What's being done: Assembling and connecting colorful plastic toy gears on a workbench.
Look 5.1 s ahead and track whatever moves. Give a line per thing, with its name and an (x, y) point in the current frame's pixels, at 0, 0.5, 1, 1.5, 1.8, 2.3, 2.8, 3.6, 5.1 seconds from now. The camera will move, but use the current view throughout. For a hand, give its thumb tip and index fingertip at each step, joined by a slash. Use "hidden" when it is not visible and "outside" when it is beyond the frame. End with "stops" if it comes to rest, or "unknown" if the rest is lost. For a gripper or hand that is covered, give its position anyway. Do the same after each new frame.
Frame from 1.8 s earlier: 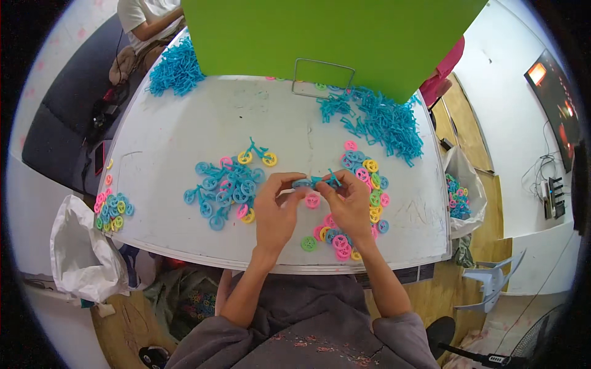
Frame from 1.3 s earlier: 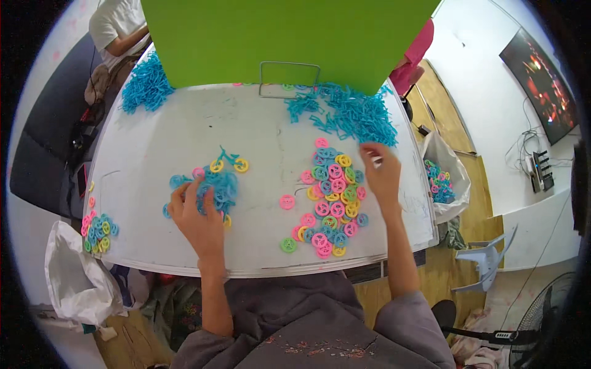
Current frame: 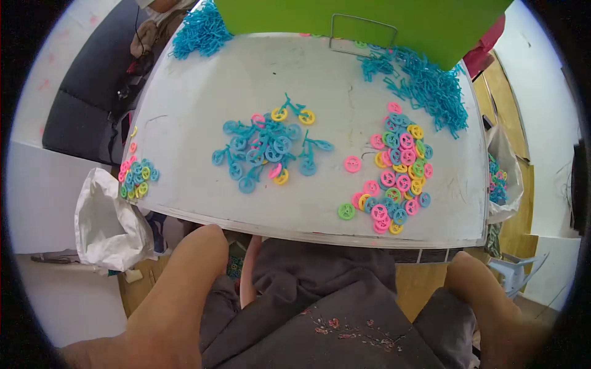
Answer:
teal bicycle frame: hidden hidden hidden (410, 99) (411, 95) (391, 148) (408, 153) (374, 175) (374, 166)
pink toy wheel: (353, 164) (353, 164) (353, 164) hidden hidden hidden (361, 170) (361, 166) (364, 160)
left hand: (152, 196)/(134, 166) (177, 191)/(162, 171) (205, 164)/(194, 150) (360, 173)/(361, 160) (363, 173)/(367, 155) (379, 156)/(380, 133) (360, 166)/(361, 152) (357, 160)/(361, 164) (359, 156)/(366, 147)

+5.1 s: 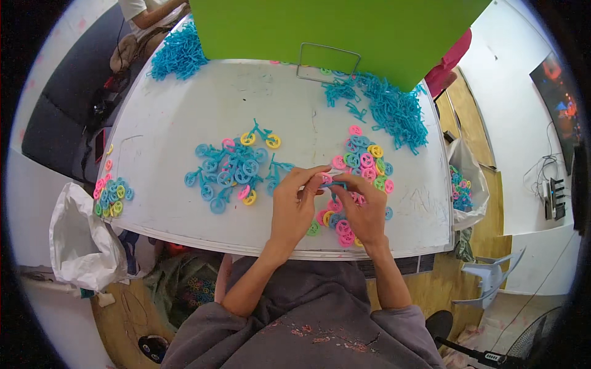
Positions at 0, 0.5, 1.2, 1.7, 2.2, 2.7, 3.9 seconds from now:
teal bicycle frame: (334, 184) (335, 183) (336, 181) (332, 187) (380, 176) (353, 187) (351, 178)
pink toy wheel: (324, 179) (322, 178) (323, 177) (320, 181) hidden hidden (361, 189)
pink toy wheel: hidden hidden hidden hidden (334, 205) (329, 183) (332, 181)
left hand: (319, 175)/(326, 167) (317, 177)/(324, 169) (315, 177)/(322, 169) (315, 176)/(321, 174) (333, 201)/(331, 192) (330, 180)/(328, 180) (319, 180)/(329, 171)
right hand: (335, 188)/(339, 174) (332, 186)/(335, 183) (335, 185)/(340, 178) (336, 195)/(336, 184) (375, 182)/(376, 173) (351, 192)/(352, 181) (343, 183)/(340, 180)

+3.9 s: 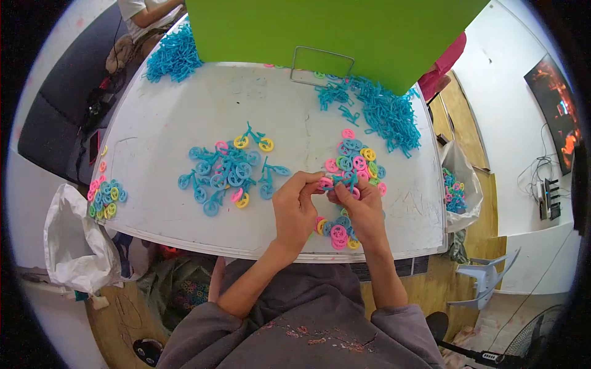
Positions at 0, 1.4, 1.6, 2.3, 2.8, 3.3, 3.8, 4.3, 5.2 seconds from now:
teal bicycle frame: (344, 181) (253, 162) stops
pink toy wheel: (354, 192) (261, 175) stops
pink toy wheel: (325, 184) (240, 169) stops
teal bicycle frame: hidden (374, 131) (372, 129) (341, 170) (366, 172) (331, 210) (330, 205) (328, 199) (315, 195)
green toy wheel: (306, 231) (306, 231) (306, 231) (306, 231) (307, 231) (306, 203) (308, 202) (311, 200) (304, 193)
left hand: (312, 183)/(322, 174) (248, 167)/(248, 152) (270, 174)/(274, 162) (332, 176)/(333, 158) (307, 214)/(305, 204) (304, 201)/(299, 199) (303, 200)/(303, 197) (296, 198)/(310, 185) (290, 207)/(302, 183)
right hand: (336, 186)/(333, 183) (375, 135)/(373, 126) (373, 133)/(374, 126) (352, 166)/(349, 153) (356, 181)/(358, 167) (328, 213)/(328, 204) (323, 211)/(324, 205) (322, 201)/(321, 202) (314, 195)/(306, 196)

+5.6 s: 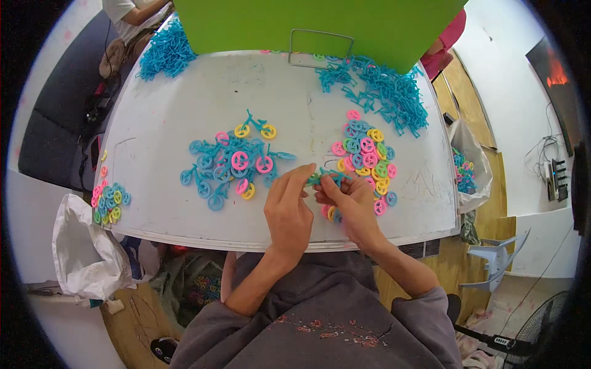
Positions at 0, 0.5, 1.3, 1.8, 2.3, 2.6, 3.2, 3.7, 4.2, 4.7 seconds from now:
teal bicycle frame: (328, 177) (340, 179) (393, 154) (374, 133) (365, 140) (360, 142) (359, 138) (364, 137) (363, 141) (357, 144)
green toy wheel: hidden hidden (356, 141) (340, 131) (345, 134) (341, 139) (342, 131) (350, 136) (349, 136) (344, 139)
left hand: (299, 189)/(311, 167) (319, 187)/(321, 173) (355, 146)/(347, 134) (335, 134)/(335, 124) (346, 136)/(348, 131) (341, 141)/(343, 135) (339, 134)/(341, 125) (344, 133)/(347, 127) (344, 135)/(344, 129) (341, 133)/(343, 130)
right hand: (325, 175)/(320, 180) (337, 186)/(342, 163) (387, 150)/(386, 143) (367, 138)/(363, 134) (357, 145)/(355, 136) (353, 147)/(357, 140) (356, 142)/(359, 127) (358, 144)/(357, 137) (356, 143)/(355, 138) (352, 147)/(356, 140)

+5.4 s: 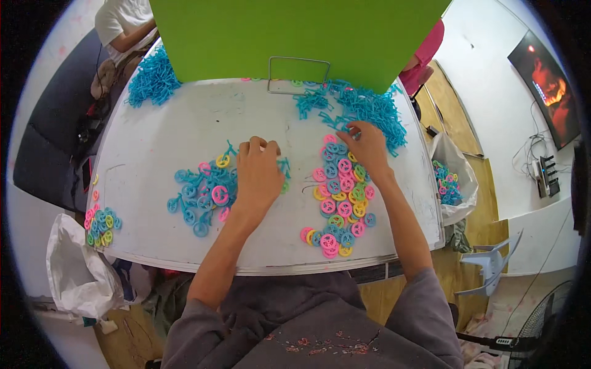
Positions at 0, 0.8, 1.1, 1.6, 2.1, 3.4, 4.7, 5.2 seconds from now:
green toy wheel: (294, 164) (268, 162) stops
teal bicycle frame: (348, 130) (323, 157) (337, 149) (333, 156) (327, 160) (323, 162) stops
pink toy wheel: hidden hidden (317, 175) (310, 158) (307, 163) stops
left hand: (269, 162)/(274, 150) (312, 157)/(313, 146) (311, 174)/(317, 161) (310, 156)/(308, 156) (307, 161)/(304, 160) (307, 156)/(312, 152) (302, 159)/(308, 156) (301, 159)/(309, 156)
right hand: (343, 133)/(349, 127) (322, 165)/(321, 159) (337, 153)/(332, 147) (326, 162)/(325, 155) (320, 168)/(320, 163) (325, 166)/(326, 158) (316, 165)/(318, 167) (320, 166)/(320, 161)

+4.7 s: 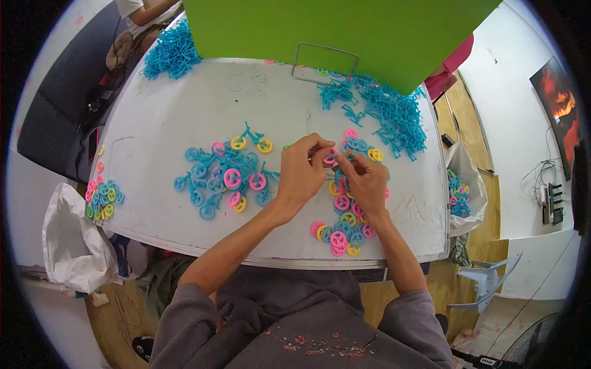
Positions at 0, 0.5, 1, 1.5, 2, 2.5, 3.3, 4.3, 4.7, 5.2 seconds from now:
teal bicycle frame: (344, 157) (341, 158) (338, 166) (359, 141) (351, 152) (347, 157) (353, 151) (348, 152) hidden hidden
pink toy wheel: hidden hidden hidden (338, 179) (331, 149) (327, 152) (337, 149) (329, 152) (303, 151) (270, 152)
left hand: (324, 150)/(330, 148) (323, 150)/(331, 147) (331, 146)/(337, 149) (338, 178)/(335, 170) (333, 144)/(333, 148) (327, 151)/(328, 148) (328, 146)/(333, 142) (333, 148)/(336, 145) (275, 146)/(281, 140) (323, 146)/(330, 130)
right hand: (337, 158)/(339, 161) (340, 160)/(342, 154) (343, 167)/(339, 151) (368, 146)/(365, 141) (351, 156)/(351, 149) (345, 161)/(344, 156) (349, 155)/(344, 155) (346, 157)/(344, 156) (386, 145)/(392, 137) (399, 133)/(400, 129)

